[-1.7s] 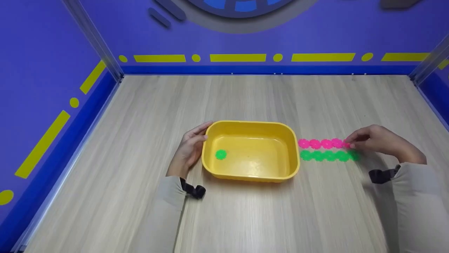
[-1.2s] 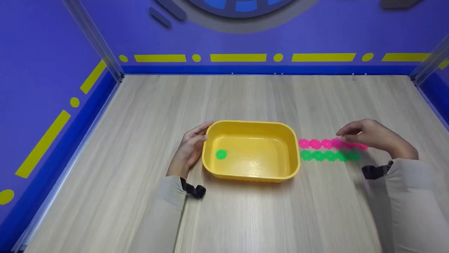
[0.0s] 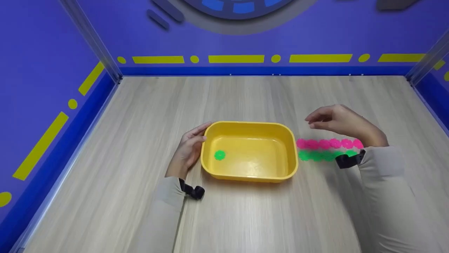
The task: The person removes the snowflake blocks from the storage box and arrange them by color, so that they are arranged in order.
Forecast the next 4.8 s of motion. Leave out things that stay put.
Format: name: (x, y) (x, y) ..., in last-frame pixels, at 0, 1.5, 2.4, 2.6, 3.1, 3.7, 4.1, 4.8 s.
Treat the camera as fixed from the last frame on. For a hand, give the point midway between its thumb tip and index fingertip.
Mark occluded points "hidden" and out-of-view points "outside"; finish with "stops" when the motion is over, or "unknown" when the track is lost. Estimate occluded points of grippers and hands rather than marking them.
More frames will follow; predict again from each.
right hand: (310, 127) (252, 133) (233, 144) (231, 147) (226, 153) (223, 157) stops

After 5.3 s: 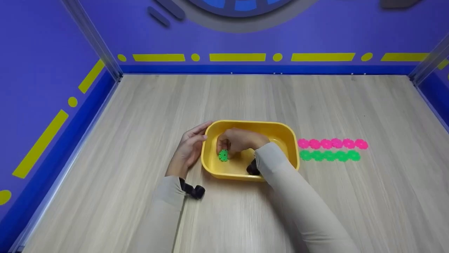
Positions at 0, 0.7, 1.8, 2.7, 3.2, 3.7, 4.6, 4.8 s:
green snowflake block: (224, 155) (228, 152) (238, 144) (249, 135) (259, 130) (270, 127) (291, 128) (296, 130)
right hand: (228, 158) (231, 155) (240, 145) (251, 136) (263, 131) (274, 128) (296, 129) (300, 131)

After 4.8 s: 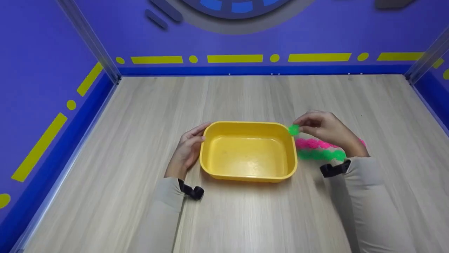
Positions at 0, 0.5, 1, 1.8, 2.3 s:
green snowflake block: (294, 130) (309, 133) (325, 137) (352, 147) (364, 152)
right hand: (298, 131) (313, 134) (330, 137) (355, 145) (367, 150)

